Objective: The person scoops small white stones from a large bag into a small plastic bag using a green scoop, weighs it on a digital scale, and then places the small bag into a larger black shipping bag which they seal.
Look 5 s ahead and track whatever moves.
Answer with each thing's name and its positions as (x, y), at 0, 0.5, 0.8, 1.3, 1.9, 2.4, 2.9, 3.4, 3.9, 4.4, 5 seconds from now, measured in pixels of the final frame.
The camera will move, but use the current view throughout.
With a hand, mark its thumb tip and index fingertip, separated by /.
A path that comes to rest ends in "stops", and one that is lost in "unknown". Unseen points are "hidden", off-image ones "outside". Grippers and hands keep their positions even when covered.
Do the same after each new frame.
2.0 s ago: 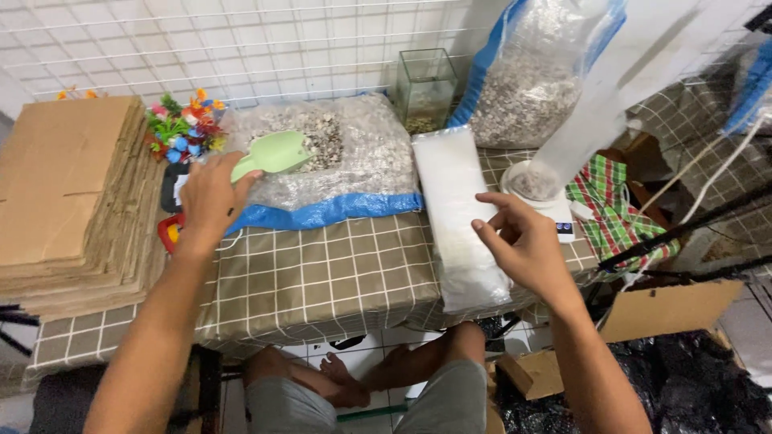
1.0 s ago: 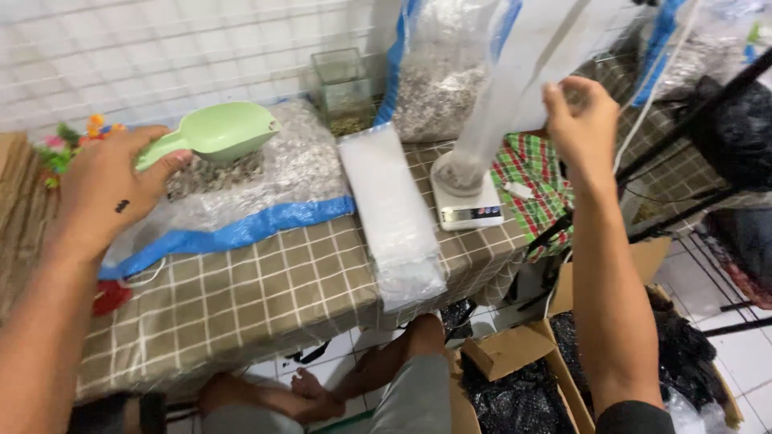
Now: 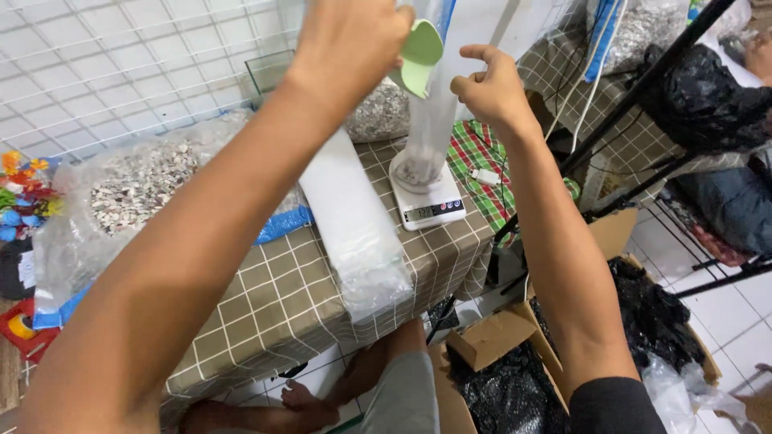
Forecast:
green plastic scoop: (417, 54) (266, 28) (115, 179) (95, 230) (128, 222) (141, 209) (75, 208) (50, 205) (214, 119) (378, 52) (418, 29)
left hand: (385, 42)/(385, 39) (255, 30)/(203, 31) (103, 214)/(71, 196) (81, 263)/(42, 257) (116, 244)/(94, 225) (126, 237)/(100, 221) (53, 244)/(26, 230) (12, 245)/outside (163, 150)/(147, 123) (343, 66)/(336, 47) (385, 47)/(378, 2)
right hand: (460, 86)/(461, 52) (486, 71)/(495, 56) (467, 193)/(461, 194) (403, 255)/(394, 250) (247, 305)/(242, 297) (249, 305)/(243, 294) (245, 304)/(241, 296) (247, 296)/(242, 291) (466, 71)/(486, 62) (456, 87)/(461, 57) (463, 81)/(466, 58)

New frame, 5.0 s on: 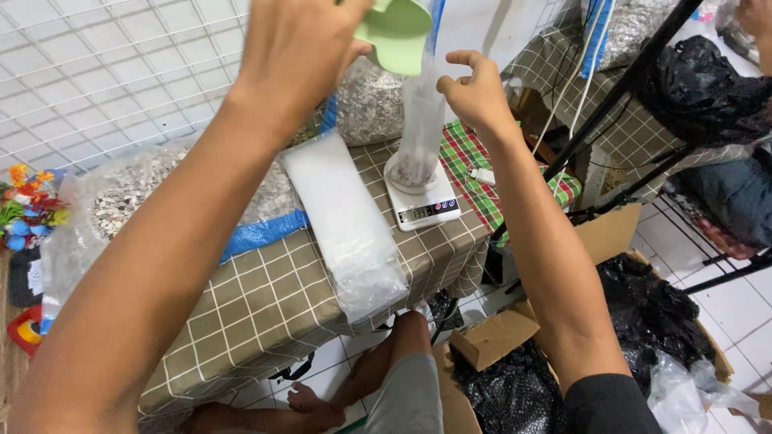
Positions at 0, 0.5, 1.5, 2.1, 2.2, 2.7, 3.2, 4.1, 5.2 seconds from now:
green plastic scoop: (393, 31) (106, 198) (127, 221) (131, 219) (124, 218) (111, 167) (319, 62) (397, 54) (90, 217)
left hand: (363, 50)/(352, 7) (75, 222)/(54, 208) (111, 247)/(91, 228) (114, 251)/(92, 236) (105, 251)/(83, 235) (76, 202)/(52, 179) (277, 85)/(265, 63) (373, 64)/(371, 26) (67, 247)/(43, 233)
right hand: (444, 80)/(448, 58) (507, 210)/(507, 190) (257, 299)/(252, 292) (256, 301)/(252, 287) (255, 301)/(251, 285) (326, 231)/(325, 212) (423, 78)/(465, 53) (452, 80)/(454, 62) (283, 275)/(282, 268)

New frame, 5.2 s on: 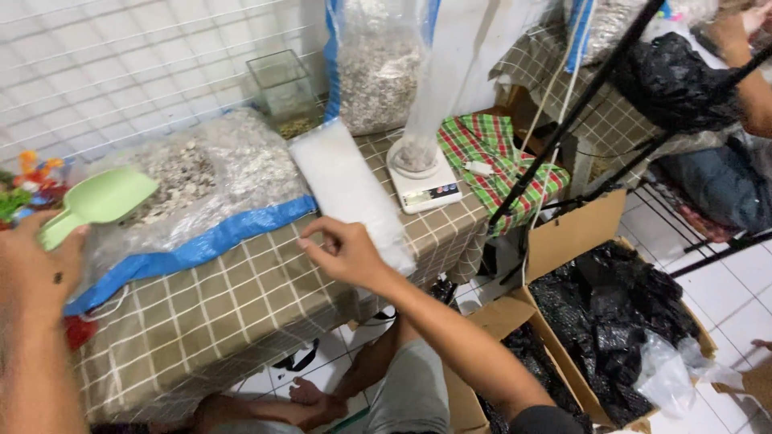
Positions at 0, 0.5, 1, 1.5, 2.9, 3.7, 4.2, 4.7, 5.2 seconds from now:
green plastic scoop: (105, 199) (135, 210) (159, 202) stops
small clear plastic bag of stones: (426, 111) (426, 111) (422, 113) (408, 106) (200, 324) (215, 330) (181, 371) (152, 334) (166, 297)
left hand: (83, 227)/(59, 214) (114, 250)/(93, 231) (115, 234)/(61, 199) (156, 313)/(153, 297) (277, 357)/(274, 341) (278, 379)/(275, 372) (216, 392)/(205, 358) (119, 274)/(126, 273) (130, 268)/(136, 267)
right hand: (305, 244)/(303, 238) (395, 120)/(400, 114) (437, 46)/(464, 96) (413, 52)/(423, 80) (99, 303)/(140, 281) (233, 259)/(234, 229) (252, 288)/(237, 285) (228, 227)/(215, 238) (212, 238)/(213, 233)

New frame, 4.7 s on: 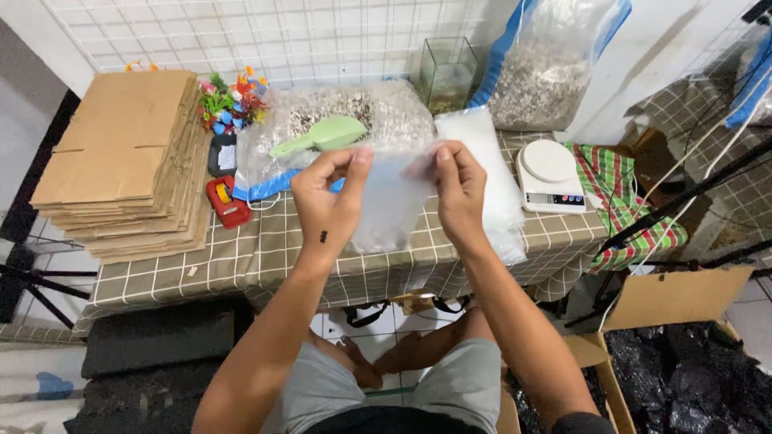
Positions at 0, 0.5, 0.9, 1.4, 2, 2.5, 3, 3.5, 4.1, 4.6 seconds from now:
small clear plastic bag of stones: (388, 200) (369, 190) (369, 186) (373, 197) (386, 175) (363, 213) (371, 210) (371, 212) (384, 211) (387, 199)
left hand: (368, 153)/(370, 155) (342, 162)/(345, 163) (340, 152)/(341, 152) (369, 215)/(355, 203) (348, 197)/(366, 213) (313, 195)/(332, 213) (320, 199)/(345, 212) (315, 193)/(342, 204) (347, 218)/(350, 224) (345, 194)/(353, 218)
right hand: (443, 146)/(427, 153) (397, 162)/(398, 158) (403, 139)/(397, 143) (376, 220)/(379, 205) (406, 187)/(405, 205) (397, 223)/(388, 218) (419, 209)/(404, 229) (408, 197)/(399, 221) (426, 198)/(409, 211) (434, 181)/(418, 211)

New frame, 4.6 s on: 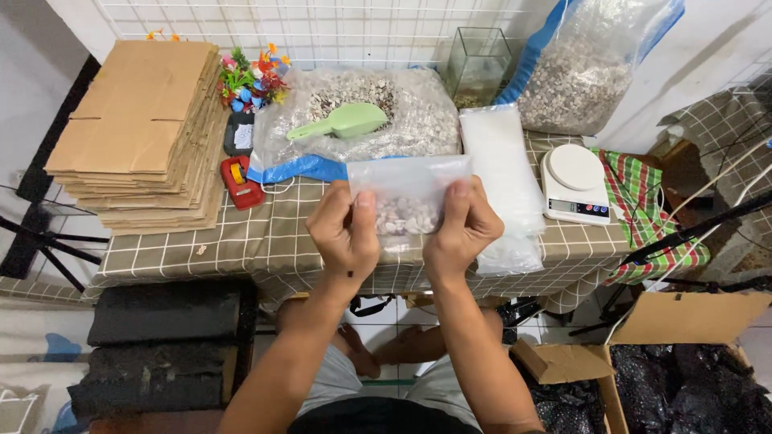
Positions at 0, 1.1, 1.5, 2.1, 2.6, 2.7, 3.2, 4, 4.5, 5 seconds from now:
small clear plastic bag of stones: (408, 200) (374, 209) (373, 207) (370, 209) (373, 203) (372, 206) (365, 212) (374, 218) (367, 219) (367, 216)
left hand: (364, 192)/(370, 216) (373, 226)/(370, 226) (374, 231)/(363, 226) (360, 213)/(351, 190) (373, 223)/(372, 192) (373, 221)/(370, 192) (391, 270)/(382, 235) (368, 270)/(365, 245) (390, 278)/(384, 245) (385, 282)/(384, 245)
right hand: (459, 185)/(438, 215) (383, 232)/(387, 229) (380, 231)/(382, 219) (381, 236)/(376, 199) (379, 238)/(375, 197) (378, 239)/(374, 195) (387, 227)/(374, 195) (398, 260)/(398, 252) (374, 232)/(356, 212) (370, 222)/(354, 203)

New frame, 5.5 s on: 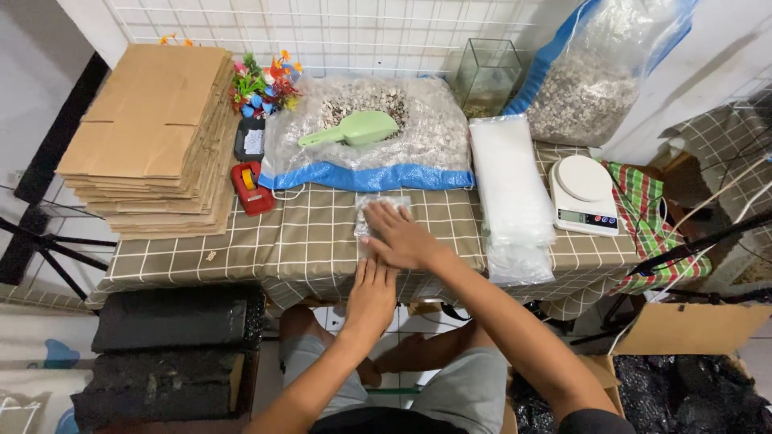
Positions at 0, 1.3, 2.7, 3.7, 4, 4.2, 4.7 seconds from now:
small clear plastic bag of stones: (378, 225) (376, 223) (391, 214) (386, 208) (386, 205) (387, 206) (398, 211)
left hand: (390, 288)/(394, 263) (387, 288)/(392, 259) (396, 225)/(393, 204) (422, 234)/(406, 209) (423, 225)/(409, 207) (425, 228)/(407, 207) (402, 216)/(386, 188)
right hand: (362, 244)/(366, 206) (372, 232)/(380, 202) (395, 239)/(398, 205) (399, 253)/(405, 220) (400, 254)/(404, 221) (401, 253)/(404, 222) (396, 242)/(404, 205)

